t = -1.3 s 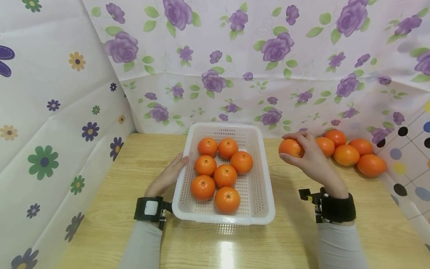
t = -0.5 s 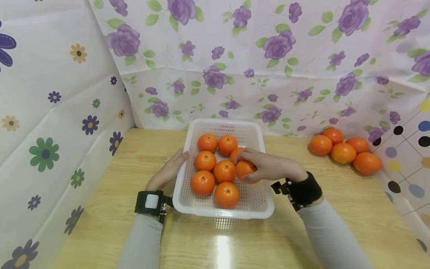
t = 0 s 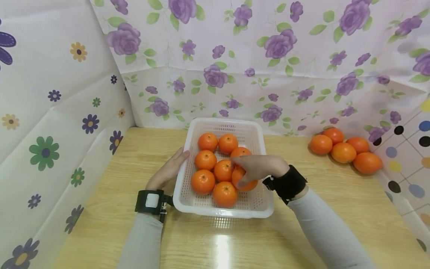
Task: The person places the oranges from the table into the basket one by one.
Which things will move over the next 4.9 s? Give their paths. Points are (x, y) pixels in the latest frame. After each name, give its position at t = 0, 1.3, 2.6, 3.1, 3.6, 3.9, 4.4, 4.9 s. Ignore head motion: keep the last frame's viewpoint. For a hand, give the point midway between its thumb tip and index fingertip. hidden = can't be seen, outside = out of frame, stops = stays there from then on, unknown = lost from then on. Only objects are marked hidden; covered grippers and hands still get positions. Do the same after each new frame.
right hand: (231, 177) (231, 176) (253, 140) (287, 125) (313, 128) (312, 132) (312, 136) (308, 139)

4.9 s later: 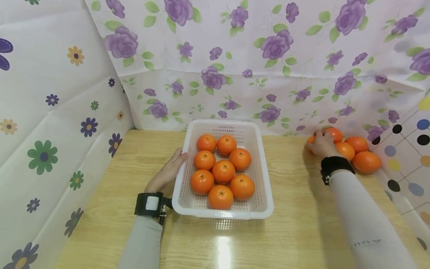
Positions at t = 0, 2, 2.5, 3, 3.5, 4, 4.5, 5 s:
orange: (317, 143) (314, 141) (308, 136) (305, 131) (297, 125) (287, 120) (273, 117) (257, 117)
right hand: (307, 139) (303, 135) (298, 130) (294, 125) (288, 118) (277, 115) (263, 112) (247, 111)

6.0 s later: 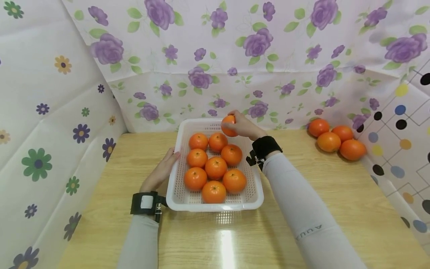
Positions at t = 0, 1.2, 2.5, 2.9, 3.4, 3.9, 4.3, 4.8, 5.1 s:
orange: (230, 126) (232, 133) stops
right hand: (223, 121) (225, 131) (244, 111) (279, 110) (298, 114) (315, 124) (318, 129) (318, 135) (318, 136)

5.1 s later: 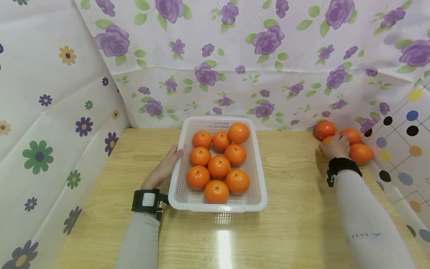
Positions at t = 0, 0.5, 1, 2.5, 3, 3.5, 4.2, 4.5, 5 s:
orange: (333, 146) (333, 145) (332, 142) hidden (291, 113) (271, 108) (246, 112) (240, 114) (230, 120)

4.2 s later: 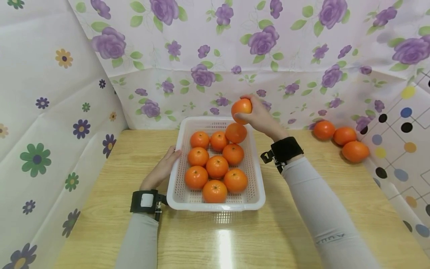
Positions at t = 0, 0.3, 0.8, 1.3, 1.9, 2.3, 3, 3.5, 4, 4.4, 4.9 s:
orange: (243, 111) (236, 114) (227, 120) (218, 131) (214, 142) stops
right hand: (235, 107) (230, 110) (220, 117) (211, 128) (206, 140) (205, 143) (204, 144) (204, 143) (205, 135) (224, 117) (244, 111)

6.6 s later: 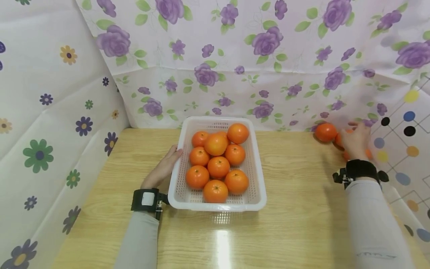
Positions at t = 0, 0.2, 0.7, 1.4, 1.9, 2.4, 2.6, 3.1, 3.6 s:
orange: (357, 155) (357, 155) (357, 155) (354, 156) (354, 156) (348, 141) (344, 135) (325, 125) (302, 117)
right hand: (340, 126) (345, 129) (346, 140) (343, 149) (344, 150) (339, 134) (333, 127) (316, 116) (293, 110)

